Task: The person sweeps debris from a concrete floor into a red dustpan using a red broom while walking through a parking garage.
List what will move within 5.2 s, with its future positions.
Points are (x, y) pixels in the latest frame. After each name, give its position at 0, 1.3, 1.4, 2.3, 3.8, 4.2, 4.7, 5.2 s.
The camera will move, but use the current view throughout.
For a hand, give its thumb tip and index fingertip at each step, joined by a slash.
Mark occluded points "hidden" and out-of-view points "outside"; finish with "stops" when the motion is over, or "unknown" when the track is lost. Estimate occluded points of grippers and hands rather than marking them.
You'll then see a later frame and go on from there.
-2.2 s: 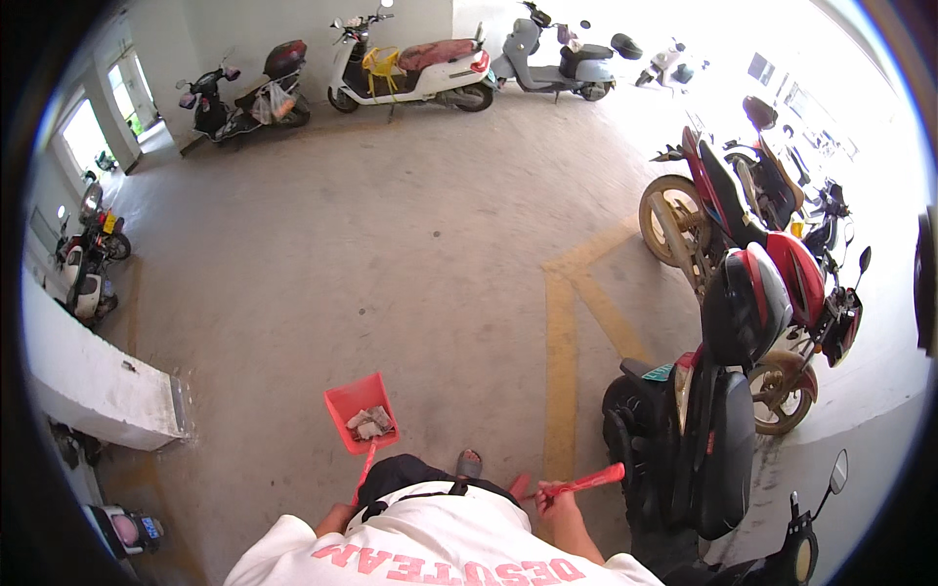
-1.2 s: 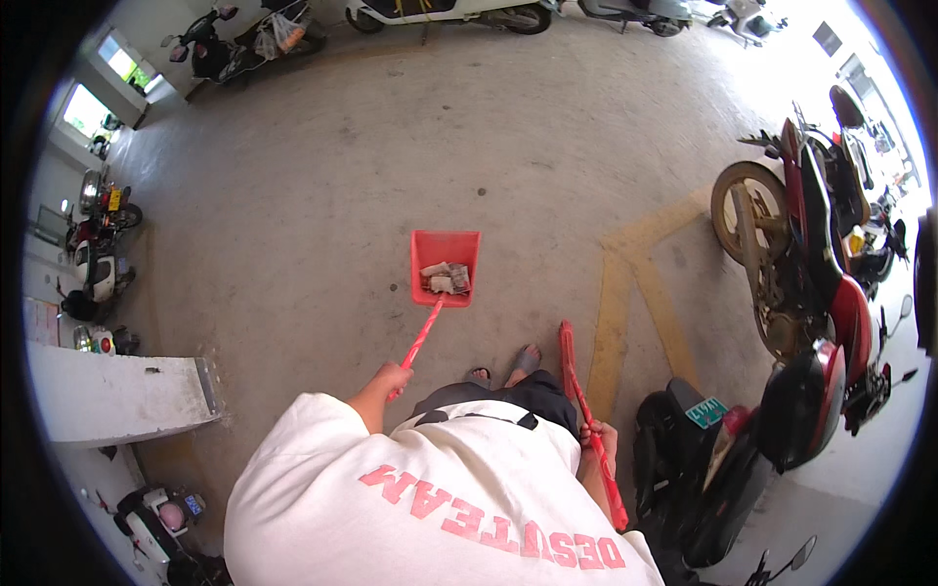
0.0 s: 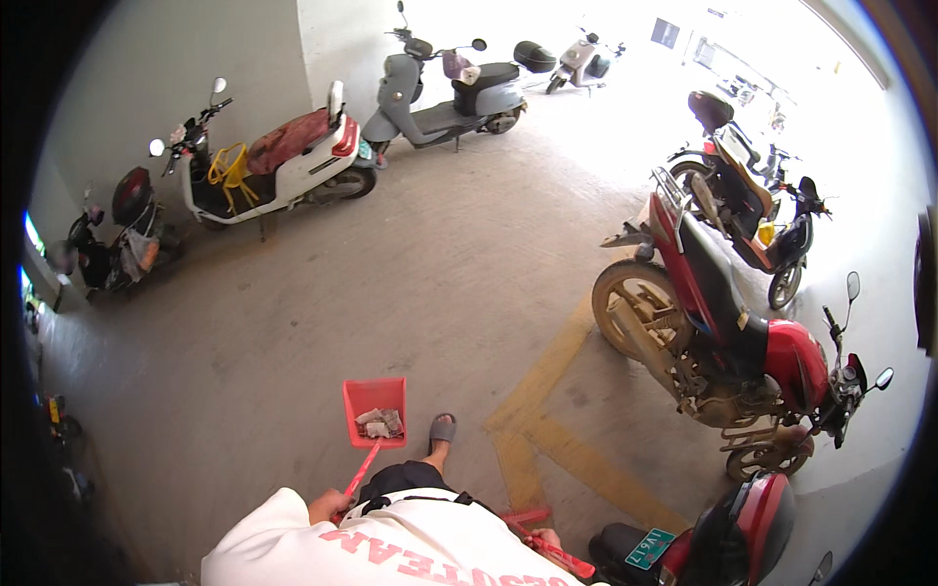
red long-handled dustpan: (375, 413) (418, 272) (421, 267) (492, 182) (543, 148) (556, 141) (569, 135) (599, 143)
red broom: (533, 536) (555, 327) (555, 325) (567, 265) (593, 188) (597, 178) (607, 172) (623, 168)
left hand: (355, 500)/(346, 505) (394, 323)/(384, 327) (396, 318)/(385, 323) (461, 211)/(453, 217) (513, 150)/(506, 154) (523, 139)/(516, 142) (544, 131)/(537, 131) (568, 132)/(561, 132)
right hand: (533, 532)/(533, 533) (563, 332)/(560, 334) (562, 331)/(559, 334) (556, 257)/(555, 259) (588, 186)/(587, 186) (597, 178)/(596, 178) (608, 173)/(607, 174) (624, 169)/(622, 169)

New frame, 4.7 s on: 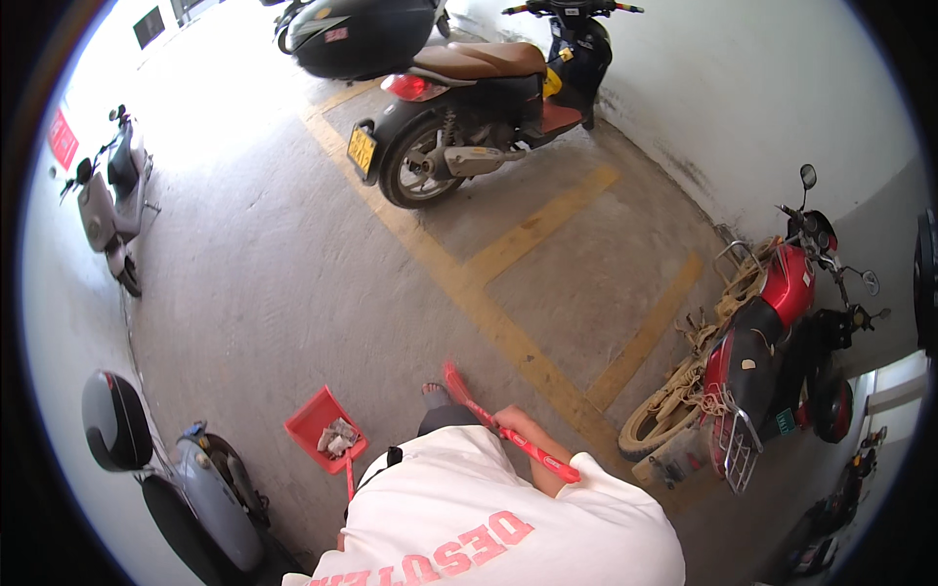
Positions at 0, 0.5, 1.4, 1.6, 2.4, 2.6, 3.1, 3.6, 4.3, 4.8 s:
red long-handled dustpan: (327, 431) (334, 348) (420, 246) (451, 238) (513, 225) (512, 226) (508, 222) (510, 215) (492, 214) (483, 222)
red broom: (490, 420) (501, 393) (580, 304) (599, 303) (616, 280) (594, 271) (589, 243) (564, 253) (591, 268) (555, 257)
left hand: (359, 517)/(357, 526) (337, 451)/(333, 462) (342, 309)/(336, 317) (366, 281)/(359, 288) (465, 225)/(458, 230) (470, 224)/(462, 229) (467, 223)/(460, 228) (474, 217)/(469, 223) (436, 210)/(434, 215) (426, 218)/(423, 222)
right hand: (497, 424)/(500, 428) (513, 399)/(514, 405) (569, 350)/(567, 356) (586, 339)/(583, 345) (605, 301)/(605, 305) (586, 304)/(585, 306) (588, 277)/(586, 277) (583, 294)/(580, 294) (585, 297)/(588, 299) (572, 302)/(570, 307)

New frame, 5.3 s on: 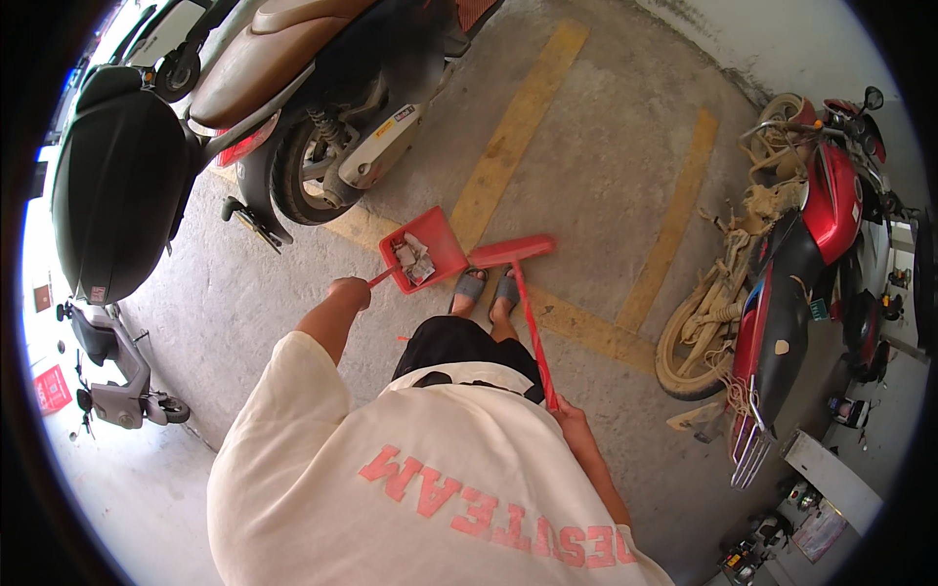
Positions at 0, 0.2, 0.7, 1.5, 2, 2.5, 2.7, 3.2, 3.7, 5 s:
red long-handled dustpan: (422, 252) (419, 253) (431, 242) (536, 154) (562, 111) (563, 68) (563, 54) (581, 33) (589, 17) outside
red broom: (531, 322) (519, 332) (591, 313) (677, 214) (700, 166) (704, 89) (700, 56) (703, 10) (753, 52) (763, 67)
left hand: (356, 304)/(357, 297) (356, 307)/(357, 297) (349, 314)/(348, 311) (475, 240)/(462, 252) (506, 189)/(498, 199) (516, 120)/(516, 128) (522, 105)/(524, 113) (565, 73)/(561, 81) (576, 51)/(571, 56) (622, 3)/(623, 5)
right hand: (553, 407)/(552, 390) (559, 414)/(553, 395) (592, 371)/(592, 359) (676, 277)/(674, 274) (700, 205)/(699, 206) (712, 117)/(709, 120) (713, 84)/(712, 86) (715, 31)/(712, 30) (750, 59)/(751, 61) (768, 84)/(766, 84)

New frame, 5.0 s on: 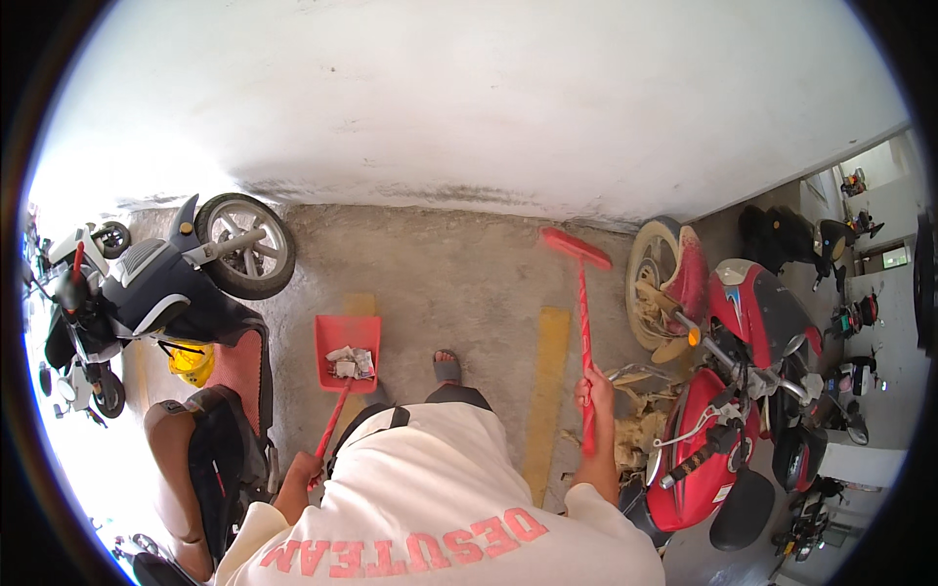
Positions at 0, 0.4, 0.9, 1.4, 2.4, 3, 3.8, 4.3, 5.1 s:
red long-handled dustpan: (349, 353) (364, 341) (358, 348) (347, 344) (342, 354) (334, 356) (317, 380) (311, 384) (324, 347)
red broom: (585, 322) (588, 296) (587, 305) (569, 312) (520, 299) (494, 299) (376, 299) (345, 243) (360, 207)
left hand: (321, 462)/(321, 473) (319, 464)/(320, 473) (315, 457)/(314, 466) (309, 454)/(308, 464) (315, 459)/(316, 468) (320, 462)/(323, 472) (337, 484)/(341, 487) (340, 482)/(346, 486) (372, 454)/(381, 460)
right hand: (589, 366)/(585, 366) (577, 310)/(574, 318) (580, 335)/(577, 334) (566, 345)/(562, 344) (521, 335)/(521, 333) (516, 336)/(512, 331) (441, 328)/(439, 326) (425, 220)/(411, 214) (444, 172)/(429, 170)

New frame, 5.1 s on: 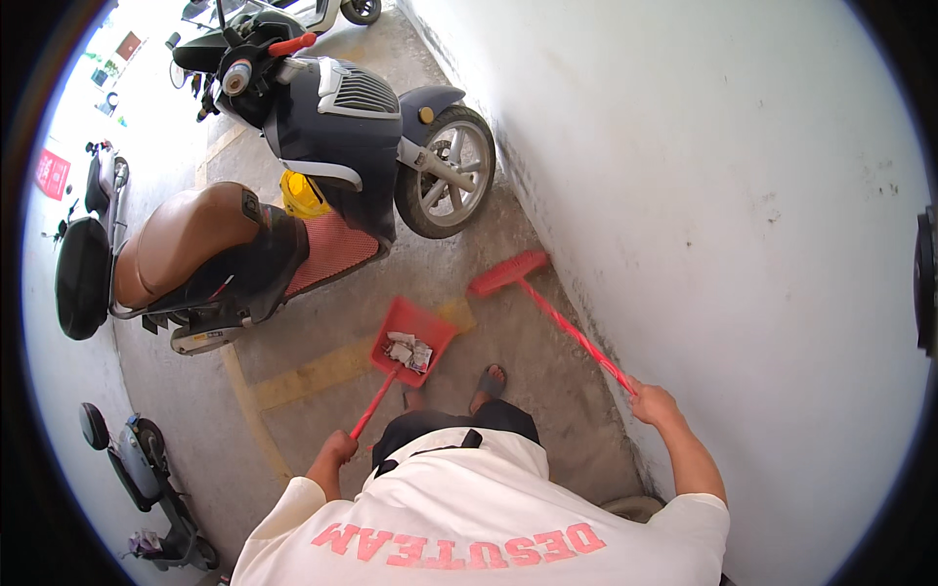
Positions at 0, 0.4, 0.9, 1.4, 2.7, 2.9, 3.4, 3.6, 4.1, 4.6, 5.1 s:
red long-handled dustpan: (412, 343) (429, 340) (417, 334) (405, 338) (427, 340) (428, 342) (435, 339) (435, 338) (437, 333) (413, 339) (388, 351)
red broom: (564, 324) (551, 307) (534, 304) (541, 378) (550, 412) (549, 435) (557, 455) (558, 461) (563, 491) (535, 484) (526, 450)
left hand: (351, 444)/(351, 451) (351, 435)/(351, 443) (345, 425)/(342, 433) (339, 423)/(336, 430) (338, 400)/(332, 406) (337, 401)/(331, 408) (338, 398)/(332, 405) (340, 392)/(334, 398) (336, 379)/(329, 385) (310, 385)/(306, 391) (297, 410)/(294, 417)
right hand: (634, 394)/(629, 374) (597, 378)/(595, 359) (580, 373)/(578, 351) (562, 474)/(570, 451) (535, 499)/(551, 483) (528, 520)/(545, 504) (528, 535)/(542, 522) (520, 527)/(533, 516) (525, 527)/(540, 519) (494, 518)/(505, 509) (506, 514)/(524, 494)

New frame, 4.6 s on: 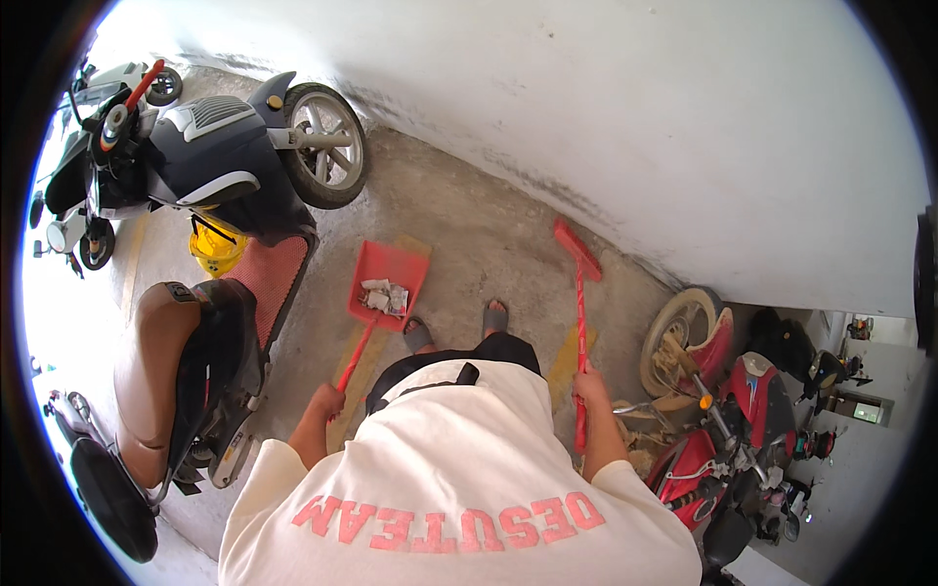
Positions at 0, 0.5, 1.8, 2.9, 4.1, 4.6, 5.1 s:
red long-handled dustpan: (387, 287) (374, 312) (395, 303) (487, 259) (507, 252) stops
red broom: (582, 322) (550, 294) (561, 303) (602, 326) (583, 325) (562, 312) (558, 310)
left hand: (338, 399)/(339, 407) (345, 429)/(348, 438) (347, 417)/(348, 425) (401, 295)/(395, 297) (460, 269)/(459, 259) (456, 266)/(460, 258) (433, 259)/(433, 256)
right hand: (575, 378)/(577, 364) (581, 360)/(580, 333) (630, 361)/(619, 341) (628, 415)/(631, 395) (574, 403)/(586, 376) (567, 416)/(576, 385) (570, 409)/(575, 378)

